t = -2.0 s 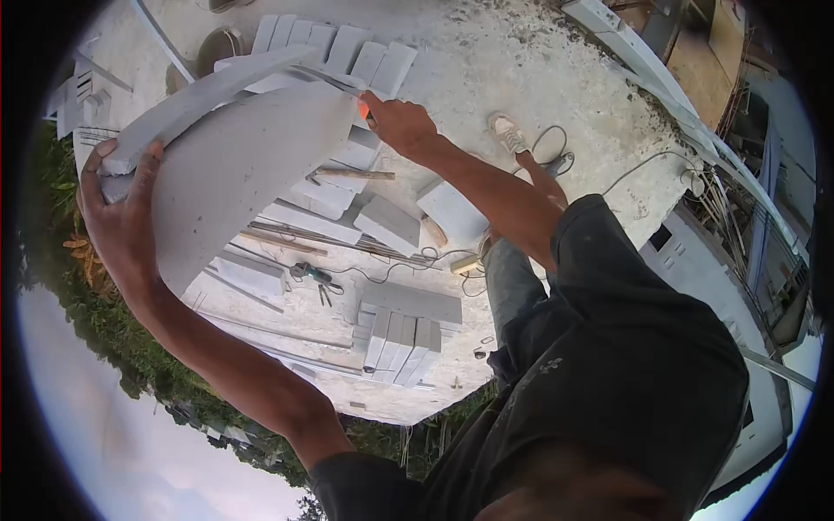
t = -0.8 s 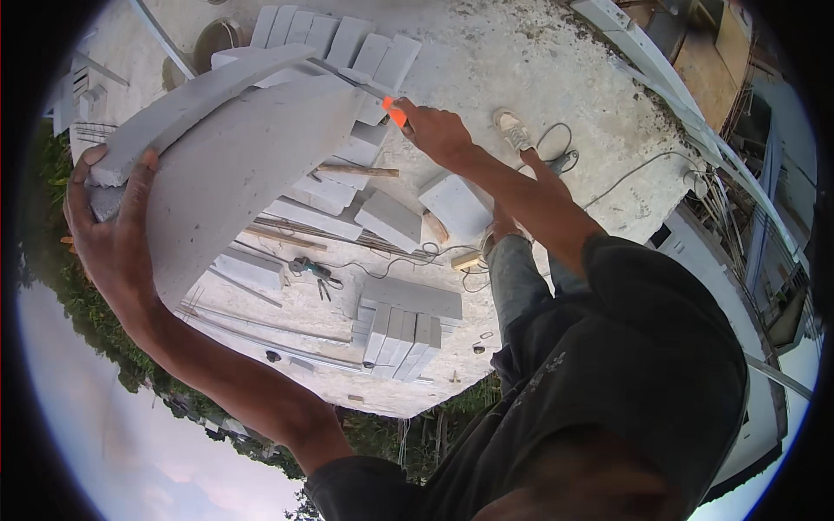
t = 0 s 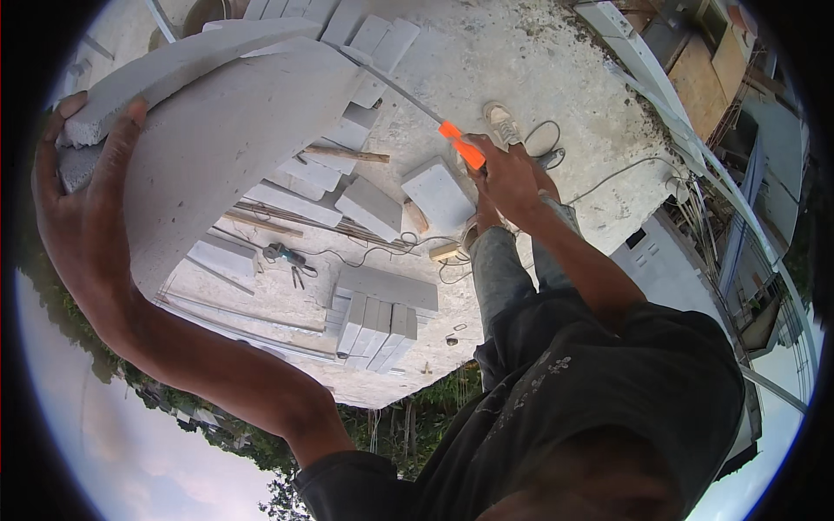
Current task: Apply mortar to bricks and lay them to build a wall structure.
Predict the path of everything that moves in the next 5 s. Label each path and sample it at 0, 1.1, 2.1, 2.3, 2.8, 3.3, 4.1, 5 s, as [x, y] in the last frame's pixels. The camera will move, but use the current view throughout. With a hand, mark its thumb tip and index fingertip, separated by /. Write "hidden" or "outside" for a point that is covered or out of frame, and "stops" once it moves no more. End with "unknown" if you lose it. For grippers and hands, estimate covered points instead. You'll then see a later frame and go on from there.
large grey aerated concrete block: [222, 137] [224, 137] [196, 136] [140, 263] [165, 310] [123, 228] [228, 98] [144, 198]
thin grey concrete block offcut: [176, 65] [192, 65] [212, 65] [209, 78] [268, 75] [411, 36] [610, 93] hidden
hand saw with orange handle: [427, 115] [509, 115] [500, 61] stops
left hand: [145, 116]/[85, 109] [138, 115]/[81, 109] [149, 138]/[90, 122] [172, 155]/[100, 131] [204, 183]/[119, 144] [194, 216]/[73, 160] [169, 194]/[80, 147] [150, 230]/[81, 227]
right hand: [453, 156]/[453, 126] [533, 159]/[538, 136] [530, 157]/[524, 135] [361, 11]/[357, 48] [205, 63]/[297, 61] [426, 19]/[429, 56] [624, 144]/[636, 133] unknown

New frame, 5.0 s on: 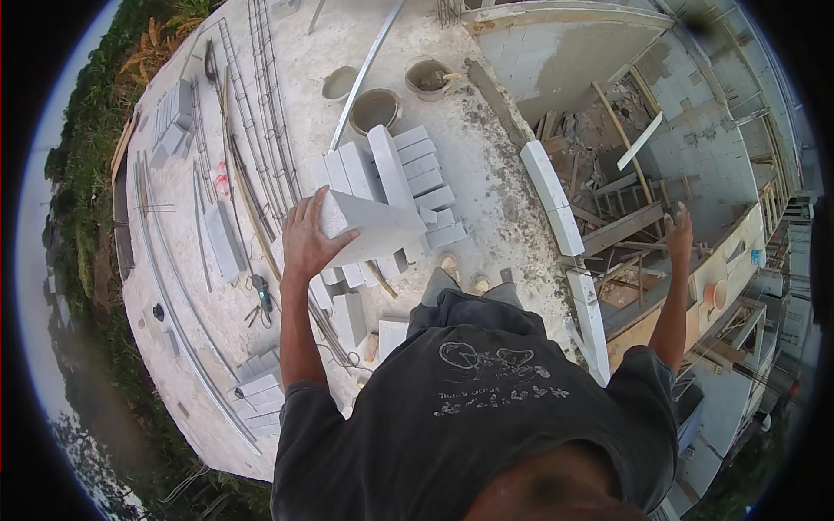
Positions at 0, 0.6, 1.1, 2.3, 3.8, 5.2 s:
large grey aerated concrete block: [365, 228] [330, 227] [340, 194] [361, 224] [332, 206] [354, 246]
pale bucket of light grey mortar: [340, 83] [340, 83] [340, 83] [340, 83] [431, 18] [421, 47]
left hand: [353, 237]/[322, 188] [305, 249]/[260, 257] [315, 209]/[271, 239] [331, 196]/[275, 234] [305, 221]/[264, 259] [312, 225]/[257, 261]
right hand: [669, 219]/[682, 206] [548, 190]/[549, 177] [469, 79]/[462, 72] [334, 91]/[338, 83] [429, 4]/[436, 3] [455, 89]/[462, 82]

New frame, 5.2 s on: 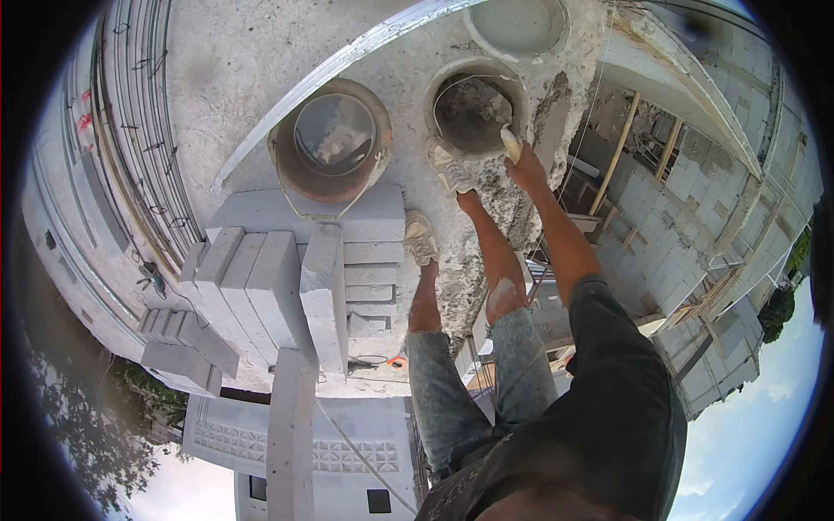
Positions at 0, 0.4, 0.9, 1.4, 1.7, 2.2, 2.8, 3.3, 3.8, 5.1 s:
large grey aerated concrete block: [293, 436] [287, 436] [290, 451] [316, 501] outside [453, 485] [524, 374] [500, 291] [455, 276] [402, 271]
trowel with wooden handle: [503, 130] [530, 195] [522, 211] [541, 283] [568, 310] [575, 334] [596, 310] [606, 190] [557, 24] [442, 179]
left hand: outside outside outside outside outside outside [485, 406]/[518, 376] [460, 332]/[486, 297] [430, 329]/[398, 291] [336, 347]/[286, 263]
right hand: [505, 161]/[524, 145] [534, 221]/[549, 205] [521, 247]/[524, 244] [527, 336]/[524, 336] [551, 352]/[547, 352] [566, 372]/[562, 368] [589, 355]/[584, 345] [603, 232]/[616, 218] [568, 53]/[572, 45] [515, 240]/[517, 207]

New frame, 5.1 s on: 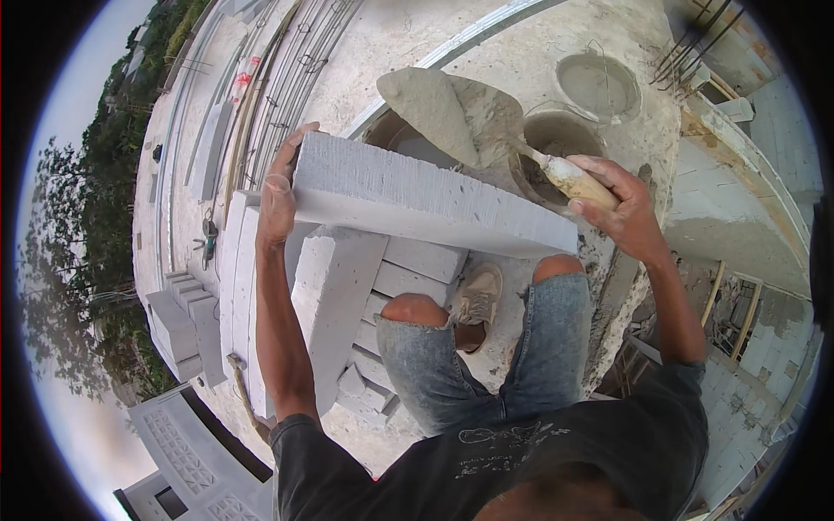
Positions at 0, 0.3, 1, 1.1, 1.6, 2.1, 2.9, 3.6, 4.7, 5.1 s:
large grey aerated concrete block: [424, 202] [415, 197] [430, 210] [430, 212] [433, 215] [413, 207] [449, 180] [514, 196] [621, 245] [617, 234]
trowel with wooden handle: [502, 141] [464, 170] [572, 241] [582, 249] [594, 264] [523, 222] [630, 170] [701, 317] [603, 440] [588, 419]
left hand: [290, 188]/[318, 127] [248, 159]/[315, 127] [256, 153]/[297, 136] [254, 153]/[296, 138] [255, 152]/[297, 139] [262, 147]/[305, 138] [339, 69]/[364, 90] [411, 42]/[420, 46] [630, 147]/[613, 120] [630, 127]/[611, 110]
right hand: [578, 198]/[578, 154] [523, 219]/[521, 180] [600, 280]/[605, 257] [604, 282]/[610, 260] [600, 293]/[608, 274] [558, 264]/[560, 238] [655, 213]/[632, 204] [692, 343]/[687, 339] [590, 470]/[603, 456] [587, 453]/[591, 438]

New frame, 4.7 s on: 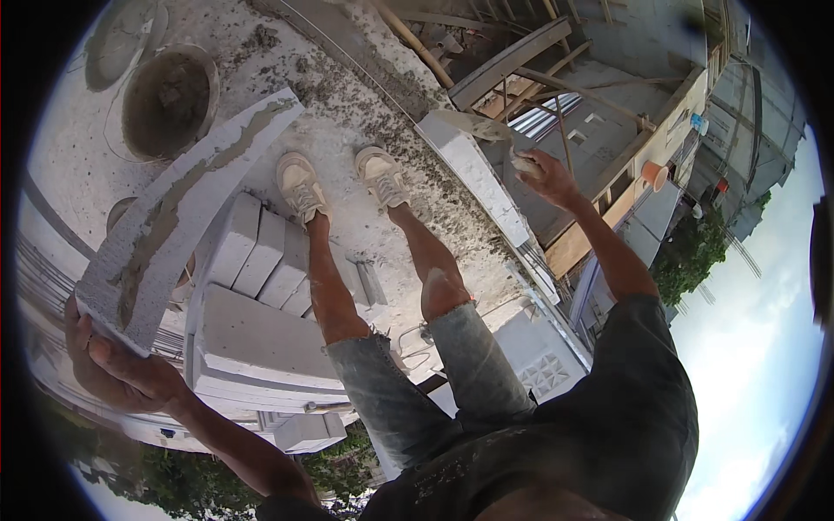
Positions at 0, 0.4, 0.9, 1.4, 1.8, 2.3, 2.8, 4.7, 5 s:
large grey aerated concrete block: [176, 208] [169, 201] [165, 205] [145, 240] [96, 328] [109, 327] [116, 336] [170, 227] [170, 231]
trowel with wooden handle: [495, 141] [470, 131] [547, 143] [511, 137] [359, 38] outside [154, 23] [486, 124] [506, 107]
left hand: [91, 346]/[76, 310] [78, 334]/[70, 298] [75, 333]/[67, 294] [91, 349]/[79, 308] [94, 342]/[97, 329] [129, 399]/[136, 384] [136, 397]/[145, 389] [106, 380]/[91, 381] [104, 371]/[89, 365]
right hand: [518, 173]/[515, 150] [506, 151]/[493, 139] [559, 160]/[549, 141] [532, 133]/[551, 142] [433, 62]/[431, 24] unknown

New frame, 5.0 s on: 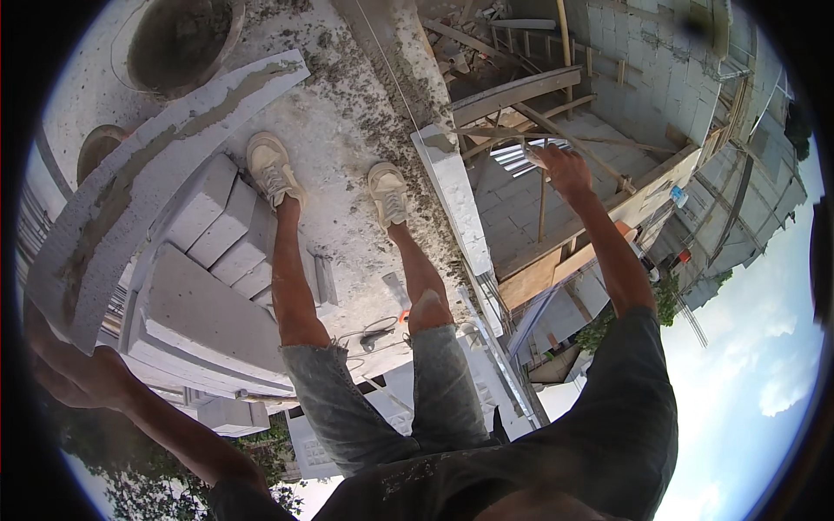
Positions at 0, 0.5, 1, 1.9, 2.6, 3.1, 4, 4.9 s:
large grey aerated concrete block: [143, 176] [140, 172] [146, 166] [51, 274] [37, 307] [102, 233] outside [562, 119]
trowel with wooden handle: [511, 141] [482, 156] [469, 149] outside outside outside outside hidden
right hand: [550, 162]/[535, 148] [529, 184]/[512, 171] [509, 178]/[496, 165] outside [149, 386]/[59, 369] [121, 301]/[78, 310] unknown

